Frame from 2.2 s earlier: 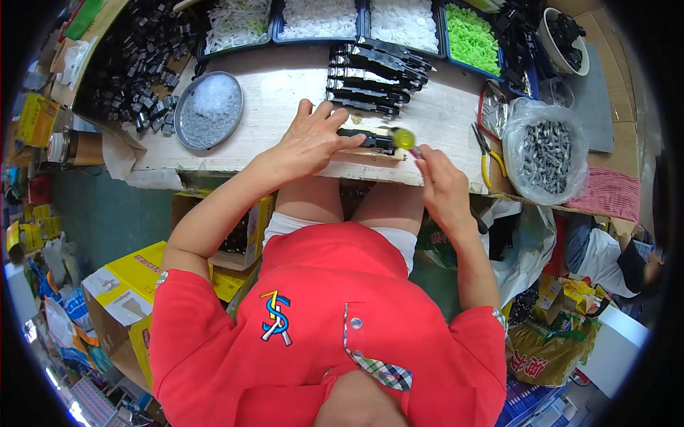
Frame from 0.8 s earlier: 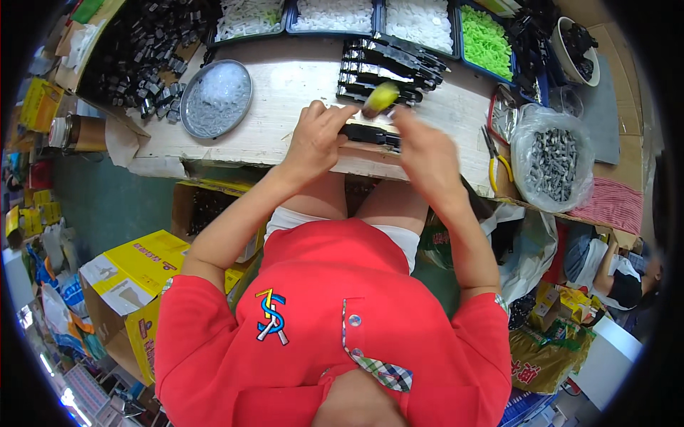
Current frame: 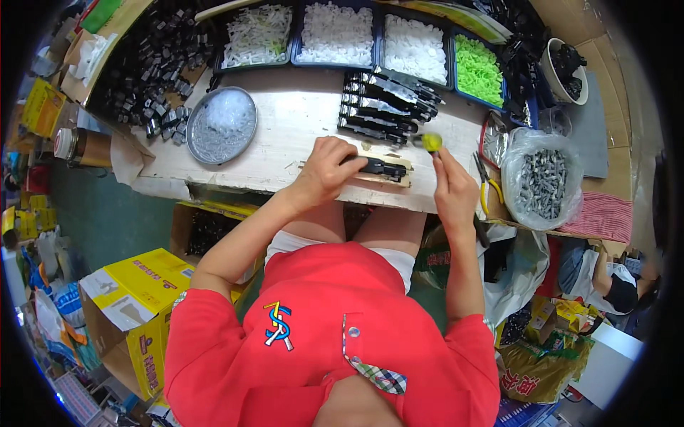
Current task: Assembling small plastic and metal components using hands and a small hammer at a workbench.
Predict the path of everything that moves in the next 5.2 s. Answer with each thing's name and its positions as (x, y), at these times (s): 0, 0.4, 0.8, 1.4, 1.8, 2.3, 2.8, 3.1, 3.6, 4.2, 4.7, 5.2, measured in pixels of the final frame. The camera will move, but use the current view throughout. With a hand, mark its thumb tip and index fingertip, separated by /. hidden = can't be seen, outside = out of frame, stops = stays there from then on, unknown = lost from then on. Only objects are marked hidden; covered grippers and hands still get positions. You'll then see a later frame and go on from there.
small hammer with yellow tip: (437, 157) (453, 177) (456, 186) stops
black plastic assembly: (375, 167) (402, 93) (405, 95) hidden hidden hidden hidden hidden hidden hidden hidden hidden
black plastic housing: hidden hidden hidden hidden outside (424, 51) (374, 162) (378, 158) (377, 163) (362, 162) (363, 162) (369, 167)
small metal clip: hidden hidden hidden hidden hidden hidden hidden (186, 153) (187, 162) (342, 159) (344, 158) (340, 162)
left hand: (348, 171)/(363, 160) (374, 108)/(390, 100) (377, 109)/(390, 98) (188, 141)/(188, 136) (186, 122)/(183, 115) (196, 117)/(193, 113) (189, 147)/(188, 138) (196, 158)/(196, 151) (193, 164)/(186, 155) (343, 167)/(345, 154) (338, 156)/(334, 155) (337, 56)/(331, 47)
right hand: (434, 163)/(435, 150) (450, 168)/(451, 159) (446, 18)/(439, 9) outside outside (446, 70)/(440, 59) (389, 177)/(381, 153) (362, 172)/(350, 151) (361, 174)/(348, 150) (376, 170)/(372, 160) (379, 165)/(375, 157) (497, 154)/(494, 149)

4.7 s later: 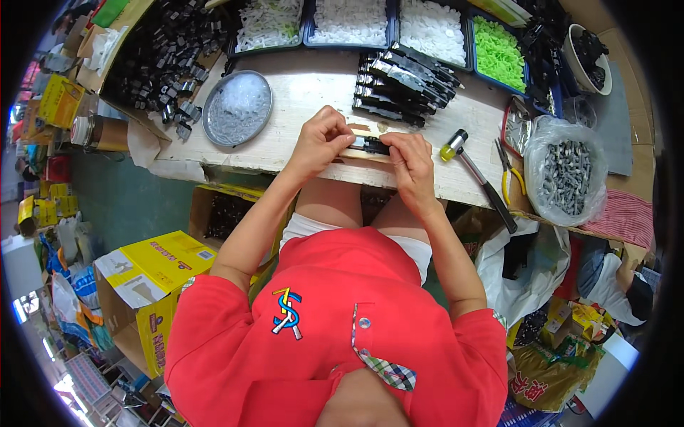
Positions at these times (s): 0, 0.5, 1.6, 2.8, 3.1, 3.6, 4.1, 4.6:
black plastic housing: (377, 146) (383, 151) (383, 151) hidden hidden (375, 147) (391, 149) (383, 147)
small white plastic part: hidden hidden (331, 20) (376, 134) (370, 135) (366, 143) hidden hidden
left hand: (352, 139)/(347, 138) (348, 39)/(342, 31) (320, 12)/(331, 12) (375, 140)/(378, 122) (367, 143)/(372, 129) (357, 137)/(360, 129) (363, 142)/(358, 131) (419, 36)/(426, 26)
right hand: (393, 149)/(389, 140) (518, 142)/(515, 136) (518, 124)/(517, 123) (389, 136)/(386, 130) (381, 138)/(381, 132) (380, 145)/(378, 142) (443, 132)/(445, 127) (511, 128)/(512, 124)

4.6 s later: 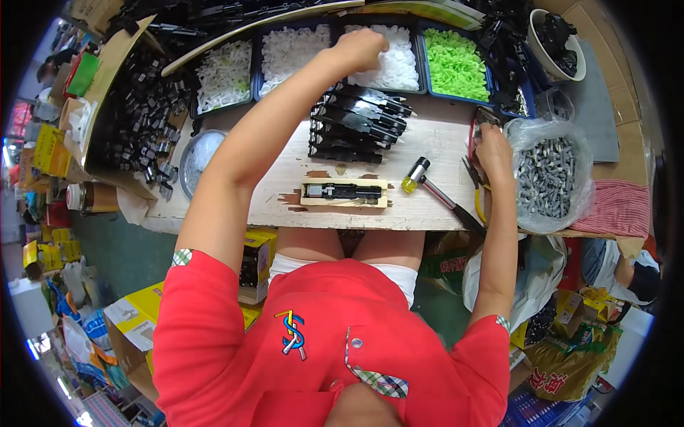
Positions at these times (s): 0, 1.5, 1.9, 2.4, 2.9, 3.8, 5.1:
small white plastic part: hidden (345, 212) (339, 230) (335, 214) (339, 185) hidden hidden
left hand: (372, 63)/(379, 50) (338, 209)/(346, 206) (332, 223)/(338, 223) (325, 211)/(330, 209) (334, 201)/(335, 181) (386, 152)/(389, 140) (398, 132)/(406, 136)
right hand: (482, 139)/(484, 133) (370, 211)/(352, 204) (351, 227)/(344, 222) (344, 221)/(344, 215) (350, 193)/(350, 188) (456, 151)/(457, 144) (469, 157)/(467, 152)

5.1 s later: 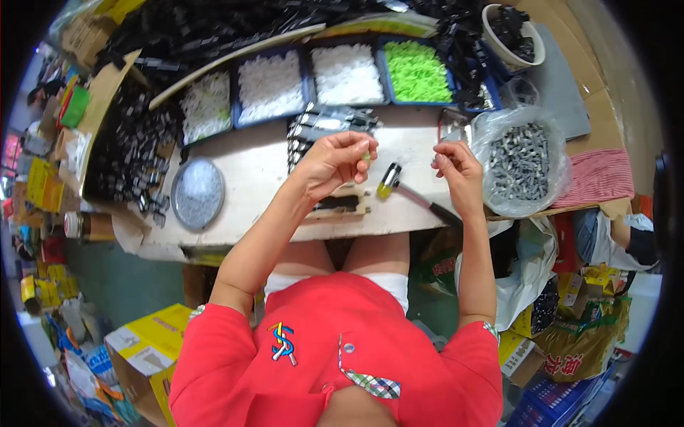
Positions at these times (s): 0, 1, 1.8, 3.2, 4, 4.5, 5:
small green plastic part: (367, 156) (322, 210) (326, 208) (323, 201) stops
left hand: (366, 141)/(374, 144) (332, 213)/(336, 203) (324, 213)/(325, 207) (323, 207)/(320, 201) (331, 206)/(329, 201) (225, 108)/(221, 110) (193, 132)/(192, 125)
right hand: (438, 157)/(435, 152) (335, 209)/(330, 201) (339, 206)/(336, 198) (371, 185)/(366, 179) (519, 165)/(526, 155) (528, 170)/(531, 167) (528, 157)/(530, 155)

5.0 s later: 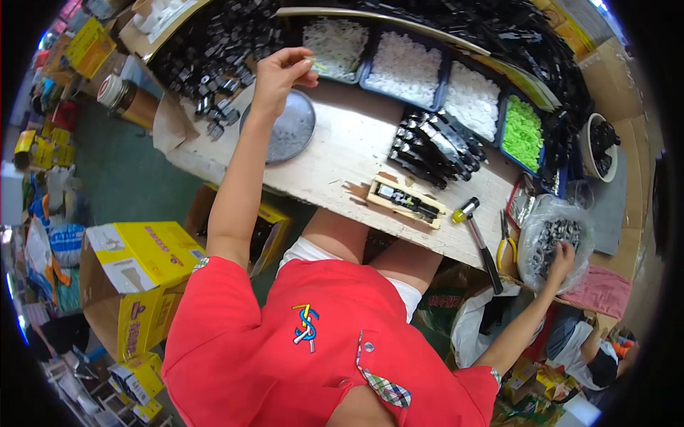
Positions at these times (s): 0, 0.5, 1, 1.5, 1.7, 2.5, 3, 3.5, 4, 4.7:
pale green-white plastic lever: (313, 64) (281, 130) (303, 132) (408, 182) (409, 184) (414, 200) stops
gray metal piece: hidden hidden (480, 207) (424, 196) (424, 196) (434, 210) (424, 206) stops
left hand: (310, 63)/(311, 55) (278, 129)/(279, 126) (294, 134)/(298, 126) (396, 174)/(400, 171) (401, 177)/(403, 173) (401, 194)/(407, 180) (403, 205)/(409, 188) (402, 204)/(407, 189) (402, 205)/(406, 190) (405, 206)/(402, 203)
right hand: (559, 245)/(561, 244) (551, 222)/(553, 216) (480, 215)/(484, 203) (427, 206)/(432, 194) (428, 207)/(432, 195) (443, 219)/(443, 212) (431, 211)/(432, 208) (431, 208)/(432, 207) (433, 207)/(432, 205) (432, 207)/(441, 210)

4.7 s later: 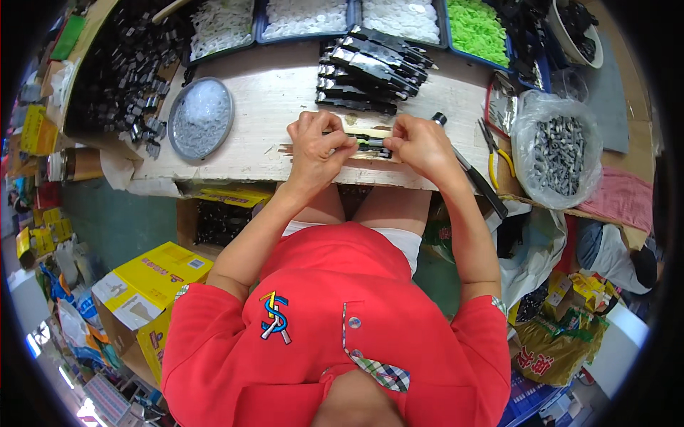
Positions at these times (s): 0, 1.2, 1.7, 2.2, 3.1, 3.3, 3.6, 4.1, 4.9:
small hammer with yellow tip: (463, 161) (463, 161) (463, 161) (463, 161) (396, 158) (398, 156) (382, 156) (370, 111) (455, 150)
black plastic housing: (366, 145) (368, 149) (359, 152) (362, 151) (361, 147) (360, 147) (351, 146) (359, 149) (373, 117)
black plastic cover: hidden (392, 125) (357, 142) (359, 141) (358, 140) (358, 140) (348, 141) (356, 142) (372, 112)
left hand: (353, 149)/(348, 148) (356, 150)/(357, 123) (323, 152)/(335, 133) (322, 150)/(340, 138) (319, 147)/(352, 143) (320, 147)/(351, 142) (321, 142)/(337, 120) (327, 166)/(338, 150) (341, 122)/(359, 110)
right hand: (387, 141)/(399, 140) (389, 138)/(392, 111) (436, 136)/(438, 128) (458, 145)/(460, 141) (405, 165)/(411, 159) (403, 162)/(415, 164) (388, 160)/(392, 151) (378, 117)/(384, 124) (461, 155)/(464, 151)

